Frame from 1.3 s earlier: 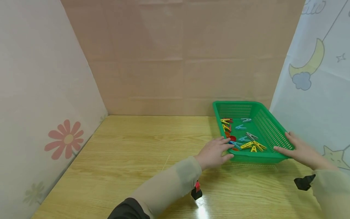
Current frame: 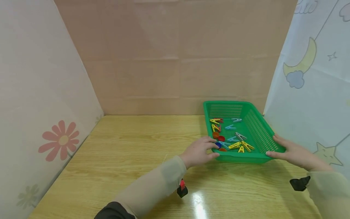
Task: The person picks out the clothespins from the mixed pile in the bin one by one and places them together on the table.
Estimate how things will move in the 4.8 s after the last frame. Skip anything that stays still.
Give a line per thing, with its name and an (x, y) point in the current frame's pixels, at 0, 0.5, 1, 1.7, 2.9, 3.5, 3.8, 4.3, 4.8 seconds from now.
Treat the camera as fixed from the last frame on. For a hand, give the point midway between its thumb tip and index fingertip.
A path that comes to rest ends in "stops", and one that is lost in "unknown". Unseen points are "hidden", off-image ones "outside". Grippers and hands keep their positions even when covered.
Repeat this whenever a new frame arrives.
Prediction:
right hand: (276, 145) (279, 146) (281, 147) (282, 148) (282, 148) (281, 149) (281, 149) (282, 147) (276, 138)

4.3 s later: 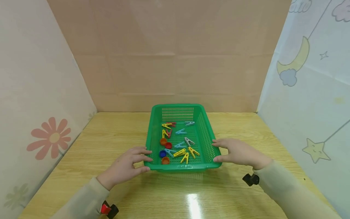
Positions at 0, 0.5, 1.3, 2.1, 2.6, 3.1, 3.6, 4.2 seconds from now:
left hand: (152, 168) (152, 168) (152, 168) (156, 152) (165, 135) (163, 136) (163, 135) (177, 122)
right hand: (216, 154) (214, 144) (214, 149) (213, 154) (214, 152) (214, 149) stops

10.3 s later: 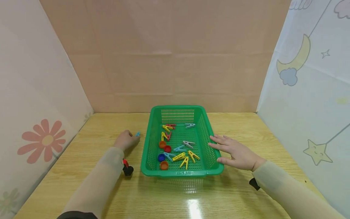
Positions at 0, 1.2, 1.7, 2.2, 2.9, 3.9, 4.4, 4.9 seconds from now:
light blue clothespin: (179, 149) (179, 149) (179, 149) (179, 149) (179, 149) (185, 145) (189, 135) (191, 125)
left hand: (137, 139) (171, 104) (192, 121) (189, 140) (185, 146) (181, 149) (189, 137) (190, 127)

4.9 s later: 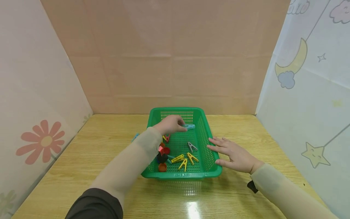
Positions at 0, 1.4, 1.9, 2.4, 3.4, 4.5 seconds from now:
light blue clothespin: (189, 127) (136, 118) (128, 129) (129, 135) stops
left hand: (188, 128) (134, 121) (128, 133) (129, 139) (128, 141) (144, 110)

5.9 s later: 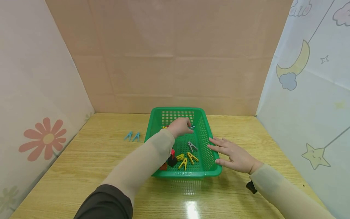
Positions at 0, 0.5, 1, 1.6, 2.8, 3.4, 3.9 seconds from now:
gray clothespin: (192, 147) (192, 147) (192, 147) (193, 146) (197, 121) (180, 106) (161, 101)
left hand: (194, 132) (194, 148) (191, 145) (192, 150) (199, 124) (183, 110) (163, 105)

